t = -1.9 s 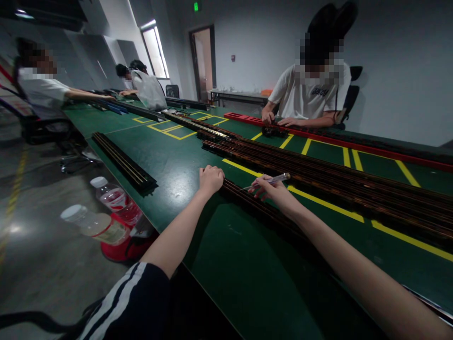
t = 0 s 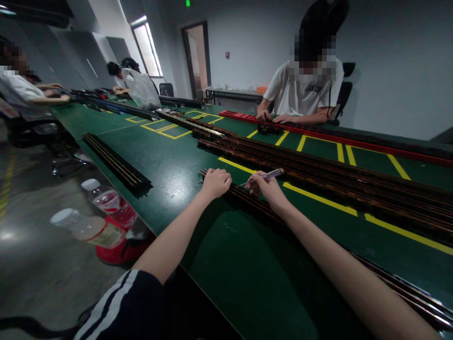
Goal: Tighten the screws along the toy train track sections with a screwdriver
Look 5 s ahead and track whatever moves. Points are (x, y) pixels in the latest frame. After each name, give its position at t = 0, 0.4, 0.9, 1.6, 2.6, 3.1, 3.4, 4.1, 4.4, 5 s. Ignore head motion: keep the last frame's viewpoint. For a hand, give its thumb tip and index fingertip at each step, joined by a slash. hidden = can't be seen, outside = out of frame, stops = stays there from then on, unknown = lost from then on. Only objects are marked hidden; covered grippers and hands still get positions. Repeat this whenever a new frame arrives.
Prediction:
slim silver screwdriver: (263, 178) (260, 174) (266, 179) (270, 179) (270, 182) (276, 179) stops
short track section with copper rails: (280, 219) (278, 215) (274, 212) (273, 211) (270, 208) (269, 209) (268, 208) (261, 205) stops
right hand: (252, 175)/(250, 181) (248, 172)/(247, 179) (252, 177)/(250, 182) (256, 176)/(254, 184) (256, 179)/(254, 185) (262, 176)/(261, 184) (262, 177)/(261, 184) (261, 179)/(258, 185) (262, 179)/(260, 185) (263, 177)/(263, 185)

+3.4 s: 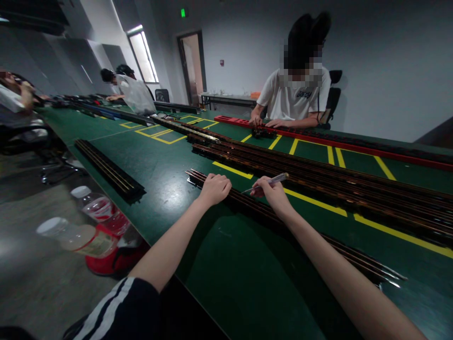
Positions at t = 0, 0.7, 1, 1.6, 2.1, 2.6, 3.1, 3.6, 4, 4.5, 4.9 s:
short track section with copper rails: (262, 212) (255, 208) (255, 208) (258, 210) (258, 210) (254, 207) (245, 203) stops
left hand: (229, 182)/(229, 189) (222, 179)/(223, 186) (222, 179)/(223, 186) (221, 179)/(223, 186) (224, 181)/(224, 187) (226, 182)/(227, 188) (219, 179)/(221, 186) stops
right hand: (255, 181)/(254, 188) (253, 182)/(251, 189) (254, 183)/(252, 189) (256, 181)/(255, 189) (256, 182)/(255, 188) (253, 182)/(252, 188) (253, 183)/(252, 188) (261, 183)/(259, 189) (265, 183)/(262, 190) stops

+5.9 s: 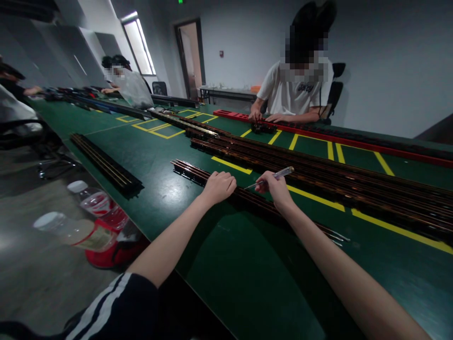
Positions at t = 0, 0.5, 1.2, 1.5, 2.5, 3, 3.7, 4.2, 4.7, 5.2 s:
slim silver screwdriver: (272, 177) (268, 174) (271, 174) (273, 176) (276, 173) (275, 173) (280, 173) (286, 173) (285, 172) (282, 172)
short track section with copper rails: (241, 195) (231, 189) (226, 185) (226, 185) (227, 185) (225, 183) (219, 181) stops
left hand: (234, 180)/(231, 185) (228, 175)/(225, 182) (224, 173)/(222, 180) (235, 180)/(233, 182) (248, 196)/(237, 182) (246, 194)/(239, 183) (242, 189)/(236, 180) (242, 189)/(235, 180) (242, 189)/(236, 179) (239, 186)/(237, 178)
right hand: (261, 177)/(258, 182) (257, 172)/(255, 179) (259, 173)/(259, 179) (263, 174)/(261, 179) (265, 172)/(264, 179) (263, 172)/(262, 178) (269, 173)/(267, 178) (275, 174)/(274, 178) (275, 173)/(272, 178) (270, 172)/(269, 176)

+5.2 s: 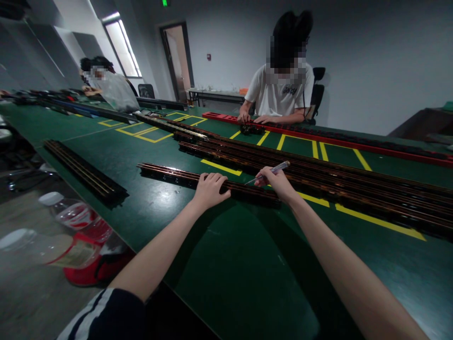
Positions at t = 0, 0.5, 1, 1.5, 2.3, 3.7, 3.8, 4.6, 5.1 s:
slim silver screwdriver: (270, 173) (272, 172) (273, 172) (276, 172) (278, 173) (274, 173) (275, 173) (278, 172) (280, 174)
short track section with copper rails: (206, 183) (206, 182) (202, 180) (201, 180) (201, 180) (194, 176) stops
left hand: (229, 189)/(227, 181) (229, 189)/(227, 181) (223, 186)/(223, 179) (223, 186)/(222, 179) (223, 186)/(222, 179) (212, 183)/(224, 178) stops
right hand: (259, 173)/(258, 177) (262, 172)/(260, 177) (262, 172)/(261, 177) (266, 173)/(264, 178) (267, 172)/(267, 178) (264, 173)/(262, 178) (265, 173)/(263, 178) (269, 173)/(268, 178) (268, 170)/(268, 178)

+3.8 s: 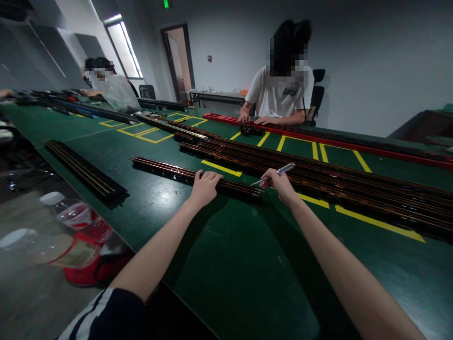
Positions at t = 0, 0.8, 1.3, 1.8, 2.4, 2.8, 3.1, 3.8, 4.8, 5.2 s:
slim silver screwdriver: (275, 174) (278, 173) (280, 175) (269, 184) (267, 184) (262, 178) (240, 191) (259, 200) (321, 241) (356, 221)
short track section with copper rails: (194, 177) (193, 176) (193, 177) (192, 177) (192, 177) (194, 178) (203, 181) (221, 188) (306, 219) (358, 207)
left hand: (212, 184)/(223, 179) (210, 183)/(222, 179) (209, 183)/(222, 179) (209, 184)/(222, 179) (209, 184)/(222, 179) (213, 185)/(224, 180) (222, 189)/(231, 184) (223, 192)/(221, 181) (247, 203)/(254, 195) (268, 191)/(273, 183)
right hand: (265, 174)/(263, 179) (269, 174)/(268, 179) (268, 171)/(268, 179) (257, 180)/(256, 184) (257, 180)/(255, 184) (255, 174)/(252, 175) (236, 191)/(237, 189) (248, 200)/(257, 196) (314, 239)/(314, 234) (346, 218)/(344, 215)

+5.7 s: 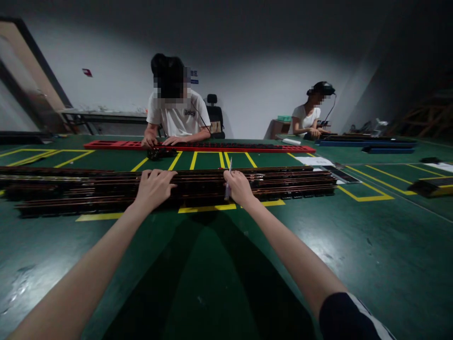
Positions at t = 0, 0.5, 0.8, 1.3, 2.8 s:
slim silver screwdriver: (229, 181) (225, 188) (226, 185) (222, 190) (201, 209)
short track section with copper rails: (190, 183) (185, 187) (181, 185) (166, 193) (166, 193)
left hand: (173, 183)/(177, 175) (176, 187)/(181, 180) (177, 187)/(179, 178) (180, 200)/(169, 181) (57, 267)/(58, 271)
right hand: (229, 182)/(224, 179) (225, 185)/(222, 184) (223, 187)/(221, 184) (213, 197)/(216, 190) (192, 215)/(194, 212)

